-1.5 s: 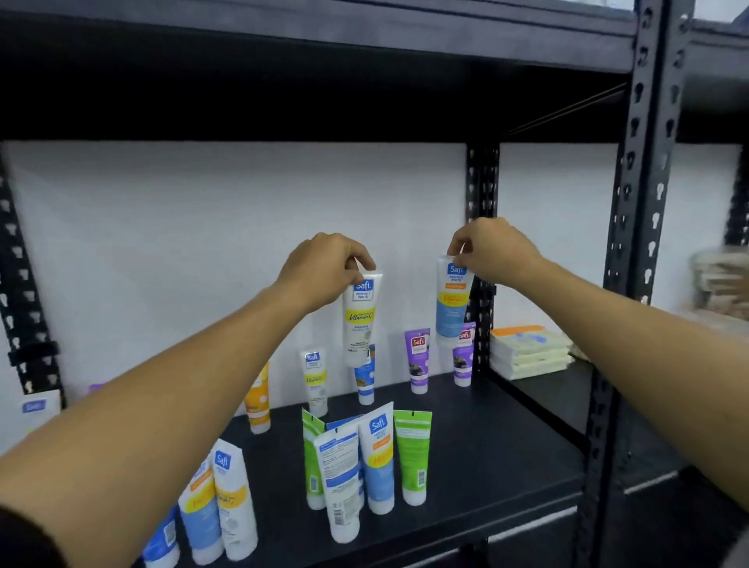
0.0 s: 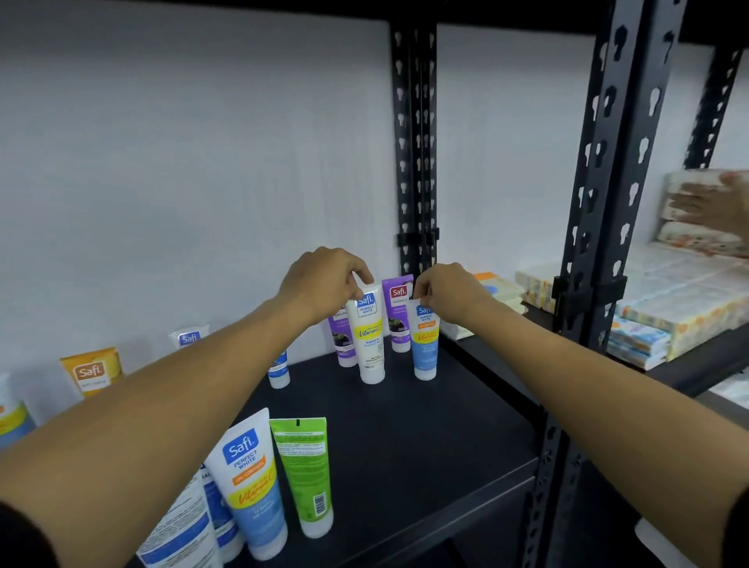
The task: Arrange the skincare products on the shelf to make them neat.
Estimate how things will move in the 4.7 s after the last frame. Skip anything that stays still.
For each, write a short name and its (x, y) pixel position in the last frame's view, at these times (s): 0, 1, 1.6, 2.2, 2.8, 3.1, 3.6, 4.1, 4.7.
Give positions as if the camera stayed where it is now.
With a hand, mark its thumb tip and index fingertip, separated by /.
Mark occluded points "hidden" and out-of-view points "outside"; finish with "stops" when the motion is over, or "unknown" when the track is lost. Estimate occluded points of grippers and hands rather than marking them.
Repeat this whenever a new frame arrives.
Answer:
white Safi tube with lime-yellow band: (369, 333) (359, 352) (360, 352) (360, 352) (360, 351) (342, 357) stops
white Safi Vitamin C tube with yellow band: (181, 533) (181, 533) (181, 533) (181, 533) (181, 533) (181, 533) (181, 533) (192, 538) (158, 558)
left hand: (360, 290)/(365, 278) (352, 318)/(362, 302) (351, 328)/(368, 302) (351, 327)/(368, 303) (352, 328)/(366, 301) (337, 316)/(347, 285) (209, 349)/(217, 343) (145, 497)/(177, 455) (99, 529)/(122, 506)
right hand: (426, 299)/(418, 300) (415, 370)/(444, 312) (419, 367)/(433, 313) (421, 366)/(434, 311) (421, 366)/(435, 310) (426, 372)/(449, 322) (309, 362)/(303, 337) (246, 443)/(230, 424) (225, 454)/(215, 449)

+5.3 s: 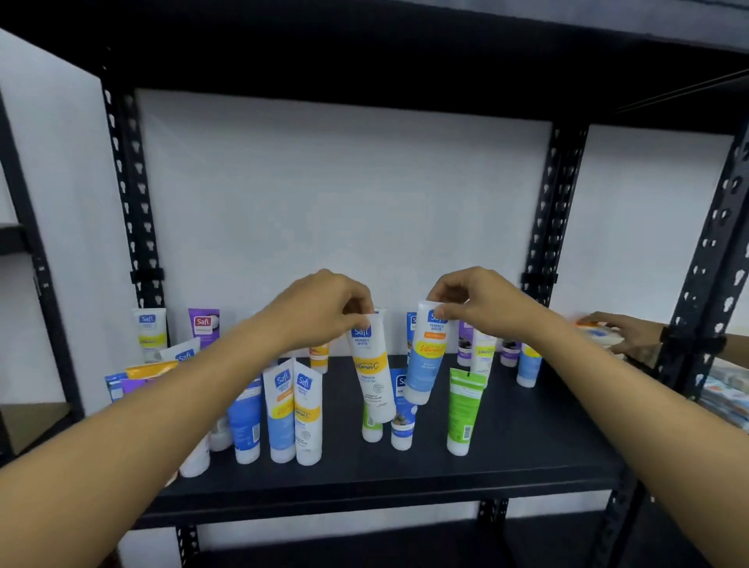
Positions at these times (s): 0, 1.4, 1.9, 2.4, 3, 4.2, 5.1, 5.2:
white Safi Vitamin C tube with yellow band: (372, 365) (371, 343) (370, 351) (370, 351) (370, 351) (365, 346) stops
green Safi tube: (371, 422) (371, 422) (371, 422) (371, 422) (371, 422) (371, 422) (371, 408) (370, 406)
left hand: (368, 321)/(371, 318) (378, 312)/(382, 307) (376, 323)/(378, 315) (372, 332)/(387, 316) (372, 331)/(386, 317) (336, 322)/(343, 316) (385, 365)/(372, 364) (374, 372)/(372, 365)
right hand: (438, 312)/(431, 309) (436, 320)/(430, 315) (426, 325)/(422, 315) (422, 360)/(437, 319) (422, 359)/(436, 318) (440, 324)/(433, 295) (415, 373)/(410, 368) (416, 373)/(410, 368)

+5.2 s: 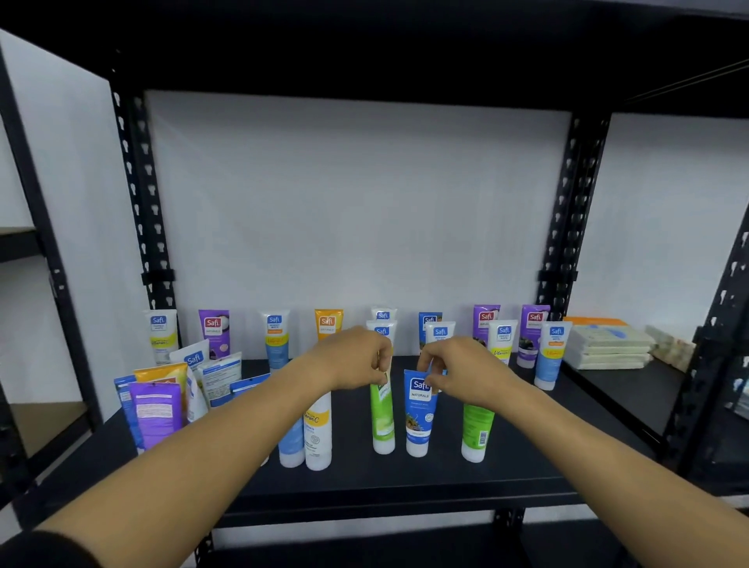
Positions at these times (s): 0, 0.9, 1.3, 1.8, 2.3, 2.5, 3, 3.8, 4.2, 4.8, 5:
white Safi Vitamin C tube with yellow band: (383, 333) (383, 333) (383, 333) (383, 333) (383, 333) (383, 333) (383, 333) (383, 333) (376, 351) stops
green Safi tube: (382, 410) (296, 333) (261, 348) (265, 360) stops
dark-blue Safi Naturals tube: (419, 412) (362, 348) (325, 351) (327, 359) (318, 355) (320, 355) stops
left hand: (385, 377)/(383, 369) (288, 301)/(298, 295) (254, 320)/(263, 315) (258, 335)/(269, 332) (257, 341)/(271, 329) (258, 339)/(273, 331) (264, 337)/(275, 329) (262, 334)/(275, 322) (264, 335)/(280, 324) (266, 341)/(277, 333) (266, 342)/(277, 333)
right hand: (429, 377)/(423, 372) (369, 314)/(364, 313) (329, 325)/(326, 322) (330, 338)/(329, 332) (306, 355)/(330, 324) (300, 362)/(327, 326) (304, 369)/(325, 329) (363, 365)/(378, 332) (365, 368)/(394, 328) (372, 374)/(396, 333) (373, 374)/(397, 334)

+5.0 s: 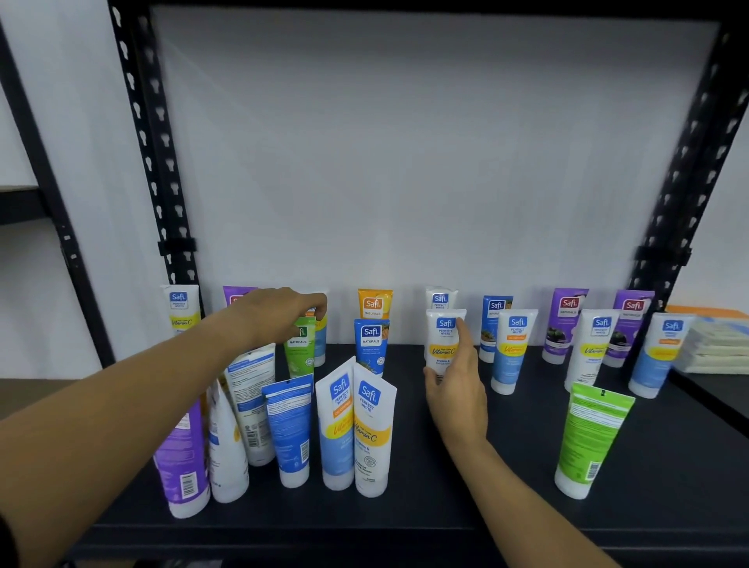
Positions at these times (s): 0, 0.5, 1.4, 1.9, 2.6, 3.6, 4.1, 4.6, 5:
white Safi Vitamin C tube with yellow band: (214, 348) (214, 348) (214, 348) (205, 350) (188, 342) (145, 356) (139, 355) stops
white Safi tube with lime-yellow band: (253, 402) (253, 402) (253, 402) (256, 402) (273, 387) (266, 361) (222, 335) stops
left hand: (302, 327)/(315, 317) (279, 311)/(296, 285) (207, 326)/(207, 326) (207, 338)/(221, 323) (189, 317)/(202, 306) (154, 360)/(119, 324) (144, 368)/(127, 346) stops
right hand: (430, 371)/(463, 323) (444, 374)/(468, 333) (226, 344)/(231, 338) (223, 347)/(246, 351) (270, 348)/(260, 331) (267, 341)/(254, 332) (223, 310)/(215, 300) (225, 317)/(220, 303) (223, 316)/(218, 303)

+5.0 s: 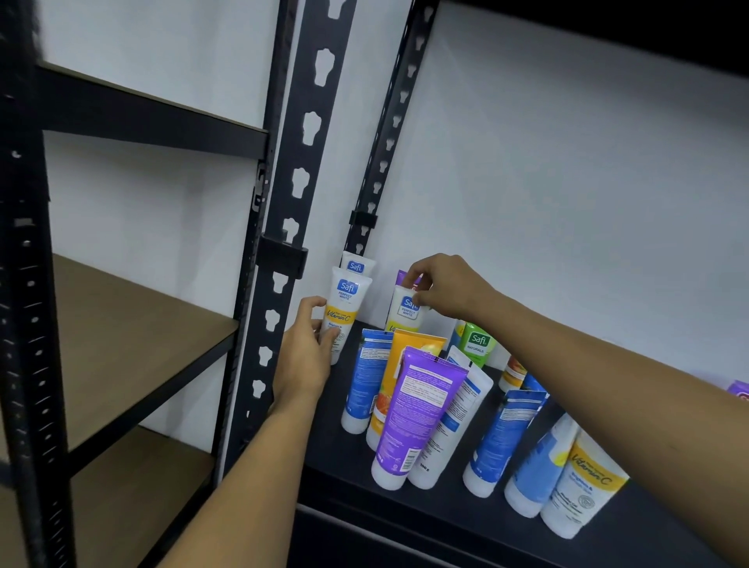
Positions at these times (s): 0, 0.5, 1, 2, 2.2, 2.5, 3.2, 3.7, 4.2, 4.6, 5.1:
white Safi Vitamin C tube with yellow band: (341, 314) (343, 314) (342, 313) (364, 308) stops
white Safi Vitamin C tube with yellow band: (585, 480) (585, 480) (585, 480) (585, 480) (585, 480) (585, 480) (590, 470) (621, 490) (653, 492) (650, 484) (645, 476)
left hand: (336, 325)/(325, 300) (338, 326)/(326, 302) (337, 327)/(326, 301) (402, 250)/(390, 231) (479, 258)/(470, 242) (604, 329)/(592, 314) (636, 443)/(653, 428) (669, 454)/(688, 444) (706, 456)/(715, 441) (706, 548)/(681, 432) (685, 544)/(689, 455)
right hand: (415, 301)/(409, 286) (415, 299)/(410, 282) (417, 292)/(416, 279) (569, 330)/(560, 308) (627, 351)/(614, 329) (730, 395)/(707, 373) outside outside outside outside outside

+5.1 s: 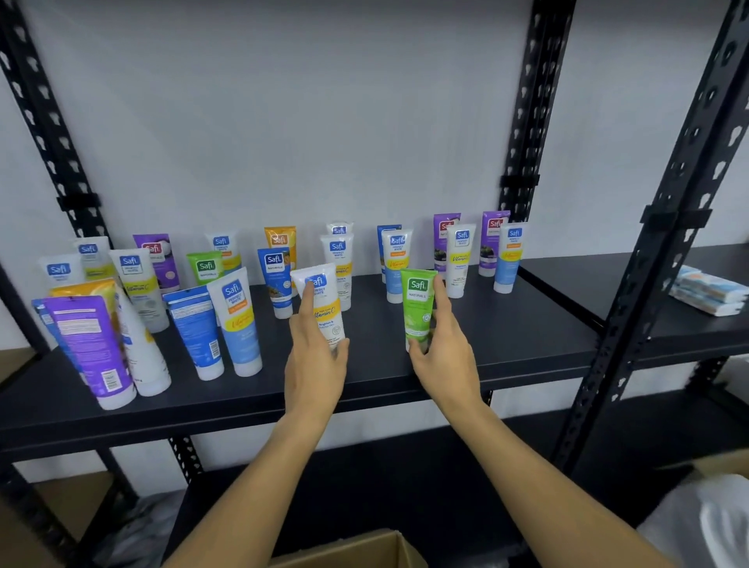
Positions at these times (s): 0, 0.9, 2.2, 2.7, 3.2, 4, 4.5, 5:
white Safi Vitamin C tube with yellow band: (324, 310) (480, 268) (483, 278) stops
green Safi tube: (418, 310) (547, 272) (554, 280) (551, 280) (554, 279) (545, 279) stops
left hand: (343, 341)/(305, 284) (493, 300)/(478, 242) (496, 312)/(483, 257) (497, 312)/(482, 258) (496, 310)/(488, 256) (495, 311)/(484, 257) (496, 310)/(482, 257) (489, 306)/(459, 261)
right hand: (412, 336)/(443, 275) (539, 298)/(553, 239) (539, 308)/(558, 253) (545, 313)/(553, 256) (540, 304)/(562, 264) (534, 307)/(553, 265) (534, 307)/(554, 265) (542, 304)/(573, 270)

